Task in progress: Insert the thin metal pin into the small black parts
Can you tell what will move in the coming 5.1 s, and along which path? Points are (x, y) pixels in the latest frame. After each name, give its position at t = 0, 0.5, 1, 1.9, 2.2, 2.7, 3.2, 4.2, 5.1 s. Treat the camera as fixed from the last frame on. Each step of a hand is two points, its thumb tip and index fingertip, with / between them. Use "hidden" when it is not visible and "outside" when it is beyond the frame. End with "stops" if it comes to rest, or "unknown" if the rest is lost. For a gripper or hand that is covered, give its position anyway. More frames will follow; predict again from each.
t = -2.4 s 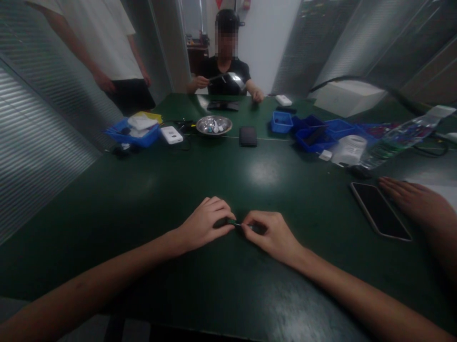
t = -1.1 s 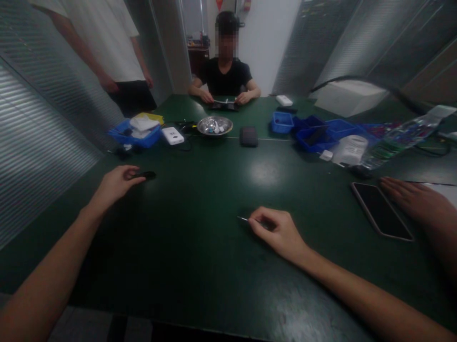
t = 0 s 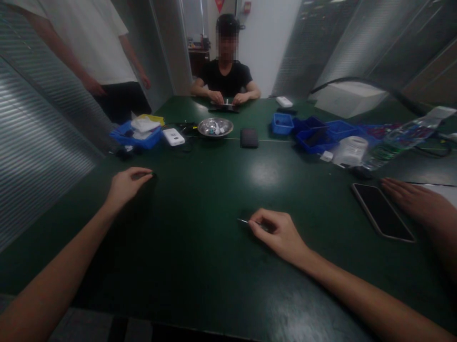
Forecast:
small round black housing: (151, 177) (151, 177) (151, 177) (231, 223) (231, 223) (232, 226) (209, 227) (146, 175) (146, 175)
tiny green circuit board: (154, 174) hidden hidden (230, 222) (232, 222) (233, 225) (192, 206) (136, 179) hidden
left hand: (152, 177)/(149, 172) (150, 177)/(148, 173) (151, 175)/(149, 173) (232, 228)/(236, 223) (232, 229)/(236, 224) (236, 232)/(239, 227) (199, 229)/(214, 222) (135, 181)/(131, 179) (136, 175)/(134, 168)

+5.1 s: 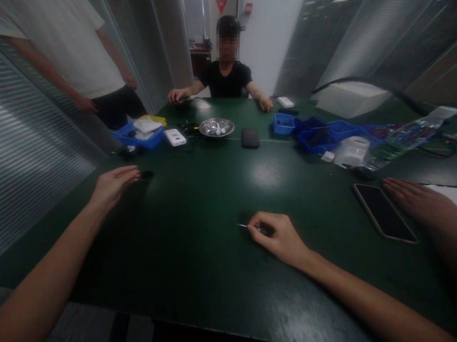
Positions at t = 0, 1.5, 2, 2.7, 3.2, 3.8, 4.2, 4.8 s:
left hand: (138, 174)/(137, 168) (149, 173)/(148, 169) (145, 175)/(145, 172) (145, 177)/(148, 175) (151, 177)/(155, 172) (148, 171)/(147, 171) (146, 170)/(144, 167) (146, 171)/(144, 167)

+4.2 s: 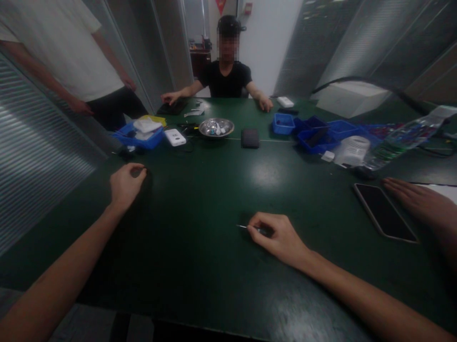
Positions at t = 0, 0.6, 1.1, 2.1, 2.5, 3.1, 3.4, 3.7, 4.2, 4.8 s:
small round black housing: (146, 173) (146, 173) (146, 173) (146, 173) (146, 173) (146, 173) (147, 170) (152, 171) (170, 179) (233, 226)
left hand: (146, 170)/(144, 167) (146, 171)/(144, 167) (146, 171)/(143, 166) (147, 168)/(142, 158) (146, 170)/(141, 158) (147, 170)/(144, 161) (147, 172)/(148, 163) (148, 171)/(149, 167) (165, 181)/(166, 177) (233, 232)/(236, 228)

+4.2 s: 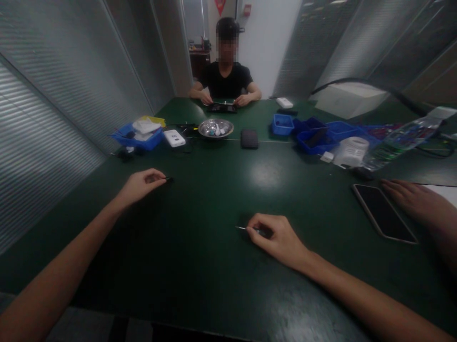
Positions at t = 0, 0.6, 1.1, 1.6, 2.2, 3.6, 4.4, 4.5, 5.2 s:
small round black housing: (169, 181) (233, 228) (234, 230) (235, 231) (232, 233) (144, 180) stops
tiny green circuit board: hidden (233, 228) (235, 230) (235, 232) hidden hidden hidden hidden (134, 180)
left hand: (164, 182)/(164, 179) (232, 234)/(236, 230) (234, 236)/(237, 232) (234, 238)/(238, 233) (234, 239)/(239, 233) (111, 174)/(107, 153) (138, 184)/(134, 182) (138, 185)/(133, 182) (133, 180)/(129, 177)

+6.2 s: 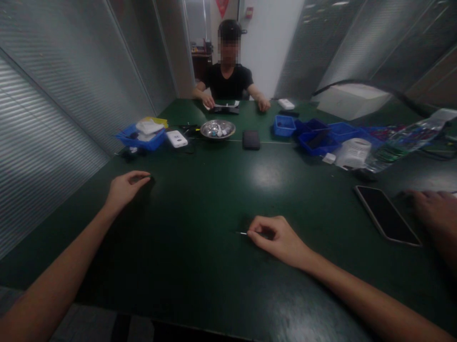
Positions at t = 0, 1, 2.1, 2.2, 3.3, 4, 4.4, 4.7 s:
small round black housing: (149, 181) (149, 181) (169, 187) (188, 198) (238, 229) (227, 237) (174, 183) (156, 175)
left hand: (149, 180)/(147, 175) (147, 179)/(145, 176) (165, 192)/(170, 189) (183, 202)/(189, 199) (239, 236)/(242, 231) (218, 240)/(233, 235) (170, 188)/(176, 181) (153, 183)/(154, 172)
right hand: (249, 233)/(253, 241) (249, 234)/(252, 242) (250, 234)/(253, 242) (249, 234)/(252, 241) (258, 235)/(259, 241) (253, 230)/(254, 237) stops

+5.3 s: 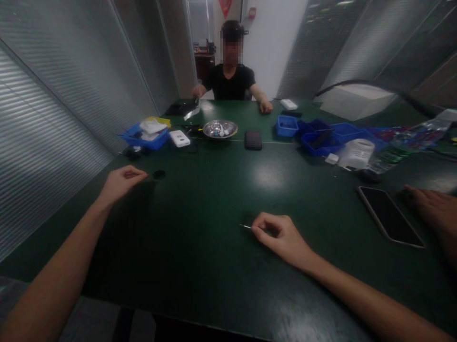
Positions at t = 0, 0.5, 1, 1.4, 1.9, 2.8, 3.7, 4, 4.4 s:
small round black housing: (159, 174) (159, 174) (159, 174) (159, 174) (160, 174) (234, 221) (234, 227) stops
tiny green circuit board: (149, 176) (156, 171) hidden hidden hidden hidden hidden (234, 223) (234, 224)
left hand: (148, 177)/(144, 175) (157, 174)/(153, 169) (160, 174)/(157, 170) (161, 175)/(158, 170) (160, 174)/(158, 172) (234, 223)/(238, 220) (227, 232)/(237, 228) (232, 220)/(237, 223) (232, 229)/(237, 226)

